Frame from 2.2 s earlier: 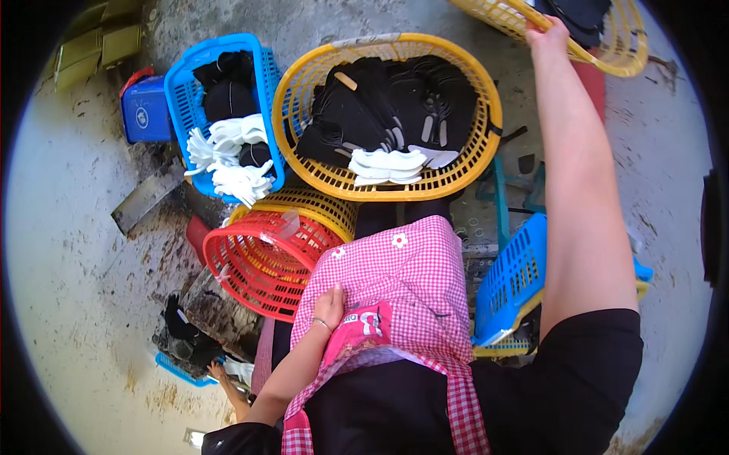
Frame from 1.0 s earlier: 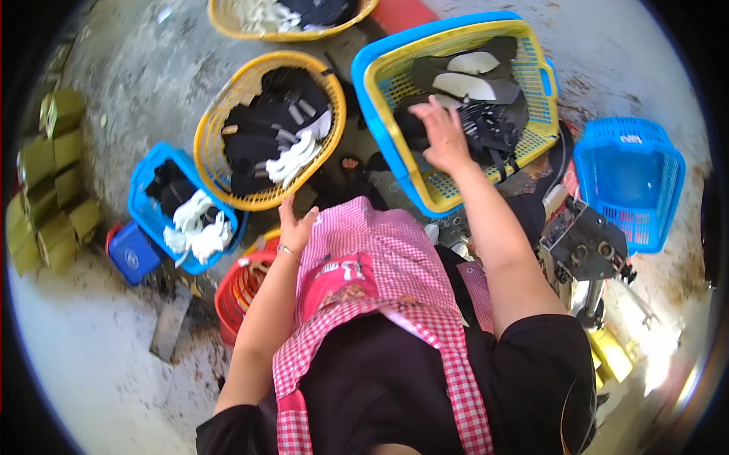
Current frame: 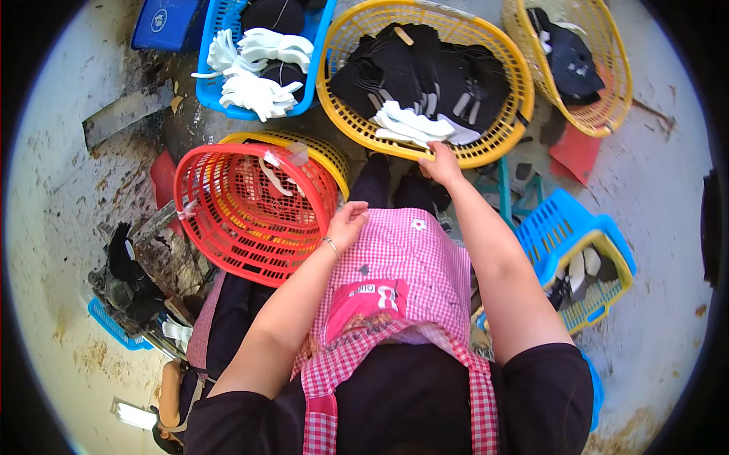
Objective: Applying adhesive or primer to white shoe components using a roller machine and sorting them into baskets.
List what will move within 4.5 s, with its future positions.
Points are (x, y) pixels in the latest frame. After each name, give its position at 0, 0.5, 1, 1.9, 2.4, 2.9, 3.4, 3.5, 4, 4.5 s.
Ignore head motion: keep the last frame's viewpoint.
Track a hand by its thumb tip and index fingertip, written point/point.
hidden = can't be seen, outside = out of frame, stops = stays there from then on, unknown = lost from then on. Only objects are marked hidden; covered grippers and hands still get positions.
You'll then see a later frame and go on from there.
small stack of white foam strips: (410, 125) (402, 130) (398, 141) (306, 74) (377, 89) (365, 154) (381, 315) (403, 353) (472, 405) hidden
thick bundle of white foam strips: (277, 48) (277, 48) (277, 48) (268, 49) (382, 22) (385, 79) (438, 247) (474, 313) (518, 413) (504, 424)
tied bundle of white foam strips: (260, 94) (260, 94) (261, 102) (247, 87) (254, 75) (191, 171) (299, 225) (319, 234) (549, 321) (578, 294)
tied bundle of white foam strips: (224, 55) (224, 55) (224, 55) (298, 38) (350, 35) (356, 92) (395, 171) (435, 193) (538, 283) (572, 319)
left hand: (366, 215)/(365, 205) (374, 141)/(373, 135) (263, 93)/(216, 103) (240, 66)/(233, 65) (249, 55)/(239, 56) (174, 188)/(181, 168) (273, 258)/(307, 202) (283, 293)/(340, 206) (537, 366)/(560, 331) (502, 431)/(508, 405)
right hand: (421, 160)/(431, 144) (416, 152)/(422, 122) (419, 161)/(417, 135) (279, 65)/(289, 46) (397, 56)/(390, 52) (393, 126)/(383, 117) (392, 297)/(415, 244) (409, 351)/(456, 297) (489, 417)/(509, 395) (496, 425)/(507, 416)

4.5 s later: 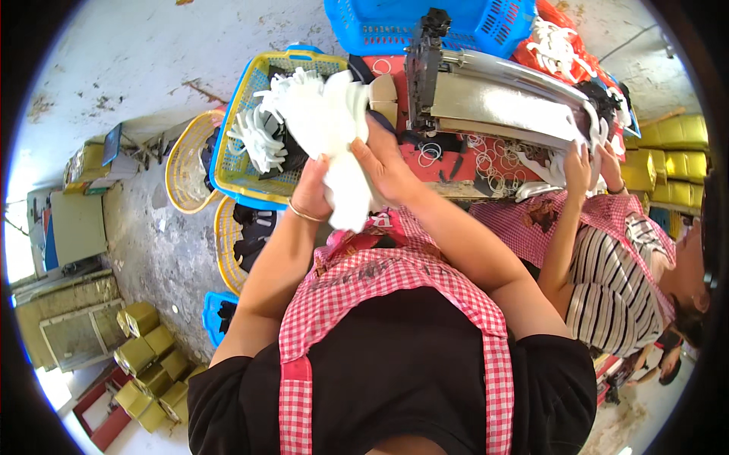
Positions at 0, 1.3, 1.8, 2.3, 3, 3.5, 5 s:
thick bundle of white foam strips: (337, 142) (453, 216) (464, 183) (472, 177) (479, 173) (475, 190) hidden
black adjustment knob: (435, 22) (435, 22) (435, 22) hidden hidden (428, 40) (429, 26)
left hand: (321, 156)/(343, 139) (419, 239)/(447, 188) (450, 196)/(454, 155) (456, 195)/(466, 171) (451, 190)/(456, 169) (456, 191)/(461, 172) (495, 140)/(500, 151)
right hand: (352, 146)/(369, 116) (492, 188)/(502, 180) (481, 174)/(489, 158) (410, 51)/(410, 30) (404, 48)/(411, 22) (408, 31)/(417, 28) (497, 93)/(496, 76)

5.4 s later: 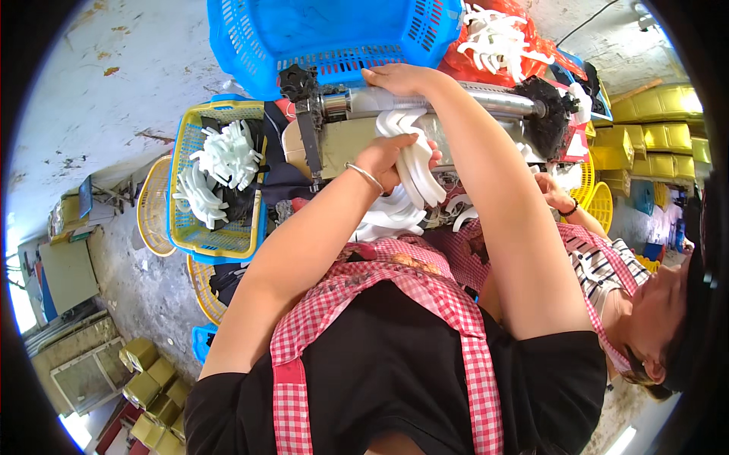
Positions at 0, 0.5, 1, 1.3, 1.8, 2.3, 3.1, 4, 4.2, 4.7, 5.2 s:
few curved white foam strips: (412, 157) (398, 191) (372, 194) (376, 176) (397, 174) (402, 140) (399, 119) (394, 145) (386, 123) (375, 65) (375, 65)
left hand: (412, 133)/(420, 135) (409, 190)/(416, 187) (382, 190)/(392, 181) (376, 170)/(393, 169) (394, 167)/(398, 168) (409, 143)/(412, 141) (377, 122)/(400, 132) (375, 146)/(399, 150) (375, 116)/(395, 124) (381, 208)/(384, 190) (380, 215)/(382, 192)
right hand: (358, 75)/(366, 79) (316, 73)/(313, 49) (278, 89)/(293, 72) (387, 153)/(395, 160) (415, 157)/(419, 160) (371, 84)/(381, 72) (389, 166)/(385, 152) (416, 189)/(409, 177) (406, 155)/(401, 142) (410, 201)/(407, 195) (404, 202)/(397, 192)

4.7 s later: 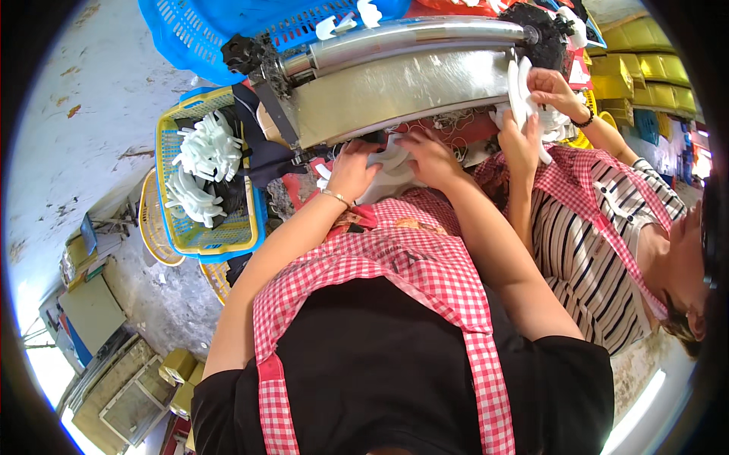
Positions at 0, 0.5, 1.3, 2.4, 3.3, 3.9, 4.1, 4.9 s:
few curved white foam strips: hidden (384, 162) (392, 144) (396, 108) (370, 100) (360, 77) (346, 62) (317, 25)
left hand: (378, 166)/(378, 147) (379, 175)/(376, 150) (394, 138)/(407, 122) (390, 82)/(396, 83) (367, 117)/(385, 117) (361, 84)/(375, 91) (358, 78)/(375, 84) (375, 165)/(377, 144)
right hand: (408, 154)/(404, 148) (402, 156)/(392, 147) (408, 105)/(412, 92) (333, 37)/(333, 34) (369, 173)/(375, 163) (367, 135)/(368, 115) (368, 107)/(368, 91) (423, 159)/(421, 150)

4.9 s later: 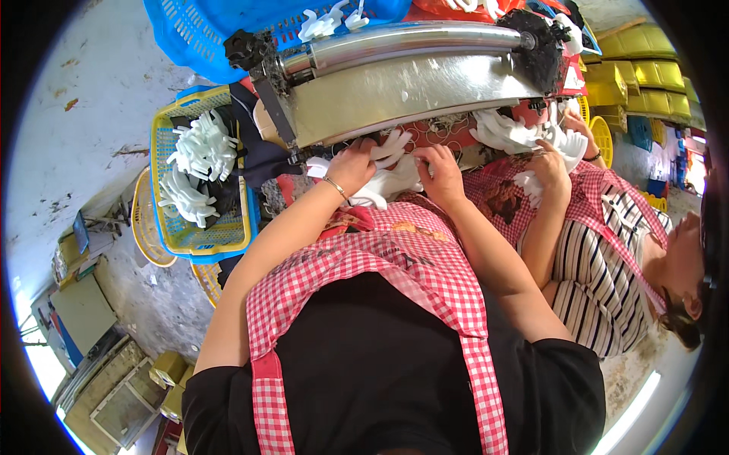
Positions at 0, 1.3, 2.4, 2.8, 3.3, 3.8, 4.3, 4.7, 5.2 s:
few curved white foam strips: (390, 148) (392, 101) (372, 73) (335, 18) (335, 18) (335, 18) (335, 18) hidden hidden
few curved white foam strips: hidden hidden hidden hidden (370, 163) (400, 173) (380, 127) (390, 85) (364, 55)
left hand: (372, 167)/(375, 147) (389, 92)/(406, 95) (386, 75)/(403, 81) (383, 172)/(393, 162) (345, 174)/(345, 161) (387, 169)/(395, 154) (388, 123)/(396, 124) (375, 66)/(388, 65) (369, 50)/(395, 63)
right hand: (421, 162)/(419, 153) (372, 38)/(376, 19) (375, 114)/(393, 109) (407, 156)/(402, 152) (403, 151)/(400, 145) (422, 158)/(414, 144) (396, 64)/(390, 37) (332, 33)/(334, 29) (370, 108)/(369, 82)

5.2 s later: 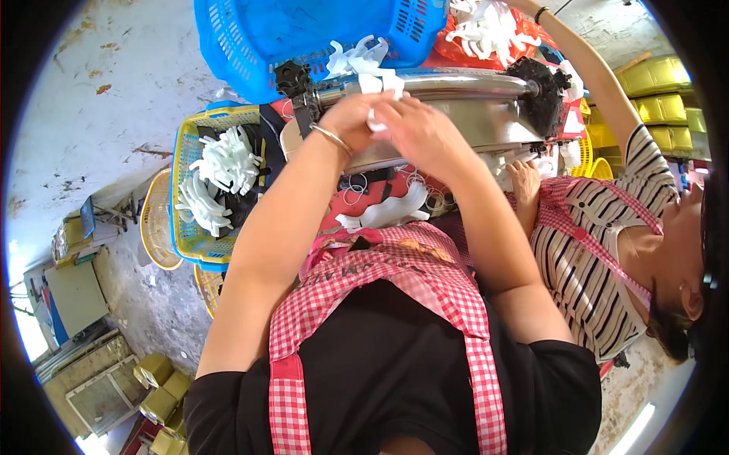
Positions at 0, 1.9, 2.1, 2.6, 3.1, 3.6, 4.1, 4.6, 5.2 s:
few curved white foam strips: (380, 93) (373, 55) (373, 55) (373, 55) (373, 55) hidden hidden hidden hidden
few curved white foam strips: hidden (393, 159) (394, 132) (380, 91) (380, 108) (375, 71) (375, 71) hidden hidden
few curved white foam strips: hidden hidden hidden hidden hidden (392, 199) (400, 162) (401, 168) (365, 73)
left hand: (385, 89)/(405, 102) (399, 141)/(409, 145) (394, 110)/(403, 113) (379, 85)/(401, 100) (394, 109)/(406, 118) (387, 206)/(386, 182) (409, 169)/(410, 162) (411, 147)/(420, 153) (372, 93)/(404, 112)
right hand: (383, 136)/(383, 116) (396, 104)/(408, 89) (359, 73)/(366, 73) (368, 120)/(383, 113) (388, 141)/(400, 132) (415, 192)/(406, 186) (403, 146)/(414, 123) (402, 100)/(407, 69) (365, 98)/(382, 95)

